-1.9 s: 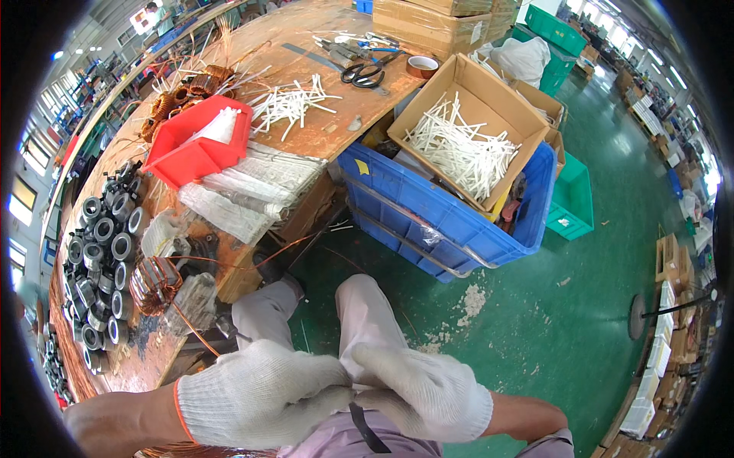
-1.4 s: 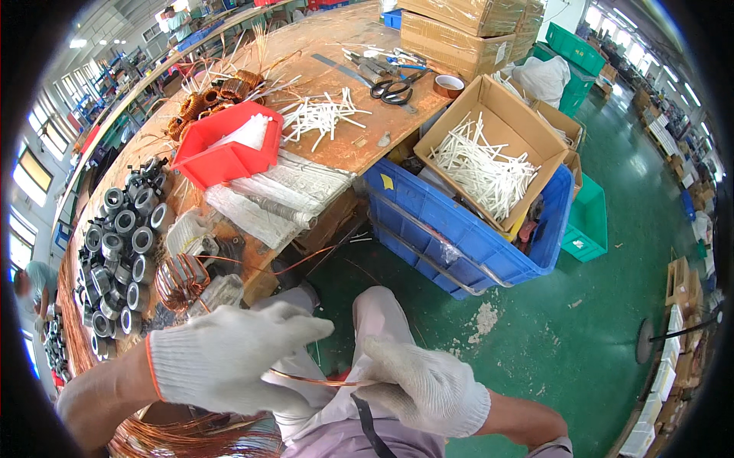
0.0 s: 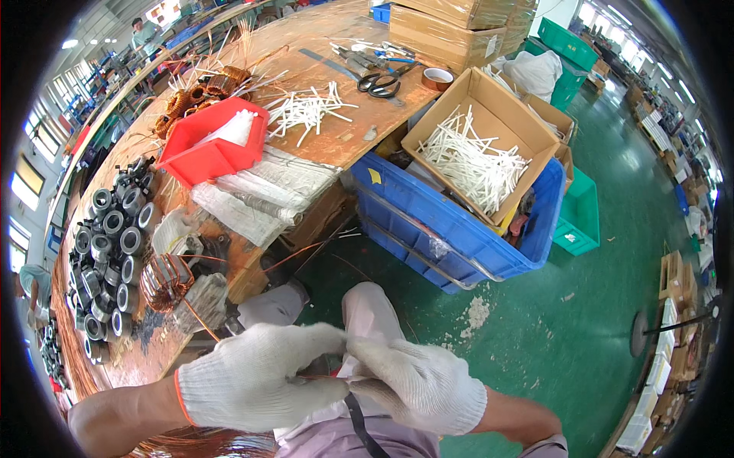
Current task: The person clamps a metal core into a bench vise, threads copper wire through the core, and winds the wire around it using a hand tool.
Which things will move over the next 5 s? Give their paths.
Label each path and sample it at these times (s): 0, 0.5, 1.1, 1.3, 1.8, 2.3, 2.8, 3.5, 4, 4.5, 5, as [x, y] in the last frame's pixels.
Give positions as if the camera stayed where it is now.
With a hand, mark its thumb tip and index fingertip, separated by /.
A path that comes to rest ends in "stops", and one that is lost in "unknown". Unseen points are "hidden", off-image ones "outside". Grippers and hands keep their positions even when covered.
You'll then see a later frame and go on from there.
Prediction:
long copper wire: [321, 378] [343, 383] [345, 373] [343, 368] [298, 366] [326, 368] [301, 360] [282, 365] [248, 327] [268, 346] [237, 335]
left hand: [337, 394]/[343, 364] [326, 386]/[337, 344] [330, 380]/[341, 332] [330, 379]/[342, 329] [274, 376]/[285, 320] [308, 378]/[321, 365] [302, 375]/[307, 343] [260, 380]/[268, 362] [210, 322]/[217, 301] [230, 356]/[233, 345] [235, 352]/[235, 342]
right hand: [362, 386]/[354, 345] [361, 396]/[349, 377] [365, 395]/[352, 371] [359, 388]/[350, 360] [343, 381]/[341, 339] [346, 380]/[345, 346] [325, 374]/[323, 322] [296, 379]/[295, 365] [256, 358]/[262, 378] [281, 350]/[280, 369] [258, 351]/[268, 355]

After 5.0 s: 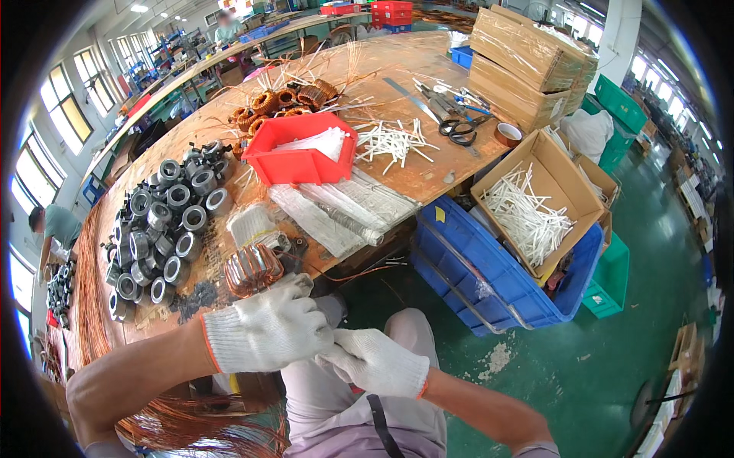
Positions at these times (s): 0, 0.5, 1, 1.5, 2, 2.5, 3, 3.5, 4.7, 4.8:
copper-wound ring core: [253, 269] [257, 270] [261, 270] [255, 267] [266, 261] [304, 359] [325, 410] [342, 394] [244, 263] [259, 261]
long copper wire: [313, 332] [286, 315] [265, 279] [342, 235] [374, 218] [329, 350] [364, 314] [298, 357] [270, 235] [308, 234]
white insulating sleeve: hidden [294, 327] [273, 291] [299, 256] [309, 249] [327, 372] [337, 400] [325, 382] [194, 361] [193, 356]
metal vise handle: [307, 338] [307, 338] [307, 338] [307, 338] [333, 314] [332, 313] [332, 313] [332, 313] [332, 313] [332, 320]
left hand: [304, 347]/[308, 338] [283, 291]/[285, 252] [263, 242]/[256, 254] [281, 281]/[257, 252] [286, 274]/[262, 263] [313, 364]/[305, 321] [350, 429]/[331, 393] [356, 398]/[339, 383] [248, 296]/[239, 249] [253, 292]/[246, 246]
right hand: [325, 351]/[328, 356] [302, 336]/[301, 355] [276, 306]/[272, 311] [323, 295]/[319, 282] [351, 278]/[362, 288] [350, 368]/[357, 355] [330, 364]/[332, 373] [369, 420]/[355, 395] [283, 275]/[278, 237] [343, 313]/[347, 299]

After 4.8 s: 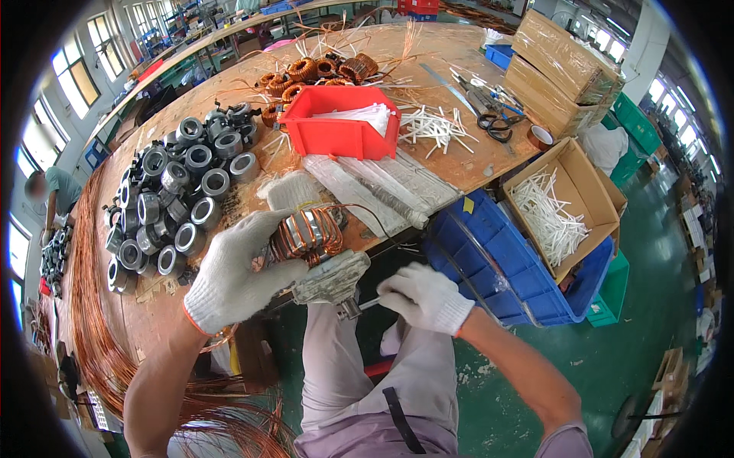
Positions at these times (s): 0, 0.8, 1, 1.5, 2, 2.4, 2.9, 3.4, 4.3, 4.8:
copper-wound ring core: [307, 235] [295, 243] stops
long copper wire: [361, 210] hidden hidden hidden [340, 198] [266, 190] [314, 194] [302, 142] [367, 321] [306, 158]
white insulating sleeve: [218, 342] [263, 259] [278, 269] [268, 279] stops
metal vise handle: [369, 303] [304, 330] stops
tape-wrapped hook tool: [388, 199] [388, 199] [388, 199] [373, 189] [423, 304] [390, 321] [348, 293] [435, 406] [479, 380] [507, 360]
left hand: [294, 270]/[288, 218] [266, 294]/[262, 279] [299, 313]/[307, 313] [291, 338]/[282, 342] [319, 184]/[312, 190] [279, 116]/[284, 136] [333, 113]/[336, 132] [388, 24]/[380, 24] [333, 321]/[354, 285] [247, 149]/[240, 184]
right hand: [380, 296]/[385, 281] [276, 358]/[277, 346] [316, 346]/[316, 341] [402, 214]/[399, 197] [435, 368]/[439, 337] [403, 377]/[409, 341] [347, 309]/[356, 284] [446, 433]/[446, 414] outside [490, 387]/[491, 372]

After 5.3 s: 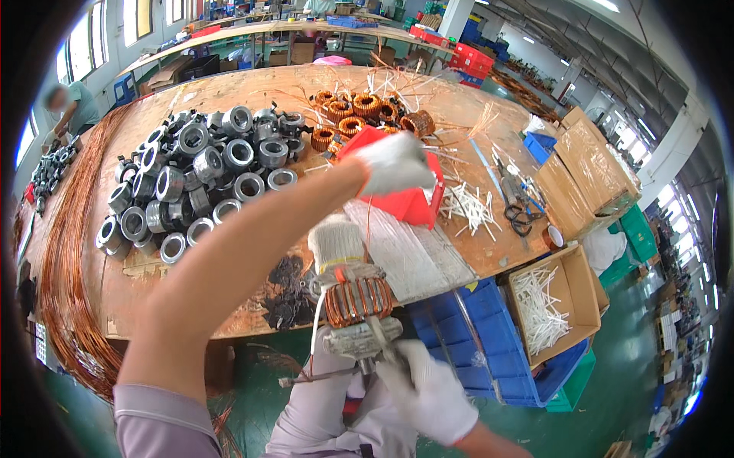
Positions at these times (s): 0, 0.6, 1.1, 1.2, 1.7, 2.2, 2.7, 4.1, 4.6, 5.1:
long copper wire: [368, 223] [325, 294] [420, 393] [488, 335] [352, 232] [323, 298] [456, 275] [318, 336] [406, 175] [333, 240]
tape-wrapped hook tool: [382, 341] [456, 420] [487, 448] [491, 452] [384, 353] [466, 426] [500, 452] hidden [525, 417] [369, 370]
left hand: [427, 184]/[413, 187] [418, 107]/[375, 106] [371, 375]/[371, 366] [390, 284]/[371, 299] [411, 192]/[400, 194] [418, 176]/[364, 163] [412, 298]/[407, 299] [473, 228]/[451, 160] [402, 180]/[393, 216] [402, 222]/[383, 222]
right hand: [384, 370]/[395, 347] outside outside outside [389, 398]/[394, 386] outside outside outside [493, 436]/[485, 432] [376, 425]/[374, 411]

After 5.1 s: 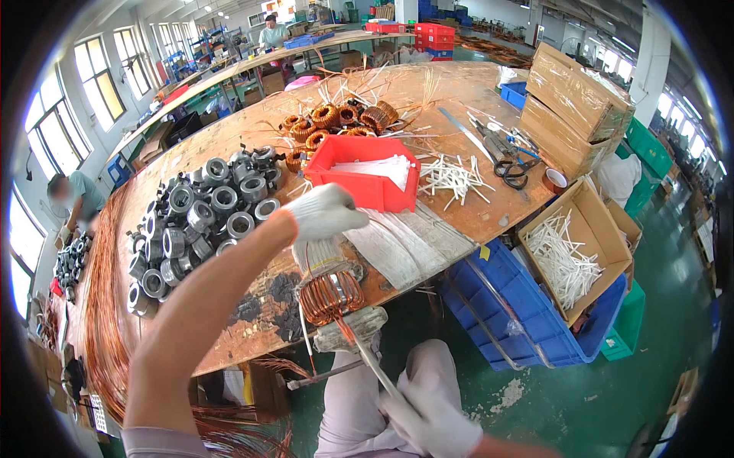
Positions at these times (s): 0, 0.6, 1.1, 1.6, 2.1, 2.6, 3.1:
long copper wire: [307, 252] [344, 373] [351, 142] [315, 324] [324, 360] [527, 209] [371, 338]
tape-wrapped hook tool: [373, 364] [463, 379] [529, 381] [358, 370] [424, 371] [480, 366] [405, 388]
left hand: [365, 216]/[351, 221] [379, 328]/[403, 276] [343, 166]/[352, 202] [346, 215]/[329, 220] [408, 267]/[411, 215] [337, 172]/[337, 199] [369, 208]/[353, 217]
right hand: [389, 417]/[387, 404] outside [503, 410]/[498, 402] [371, 414]/[371, 409] outside [483, 390]/[474, 399] [409, 427]/[410, 429]

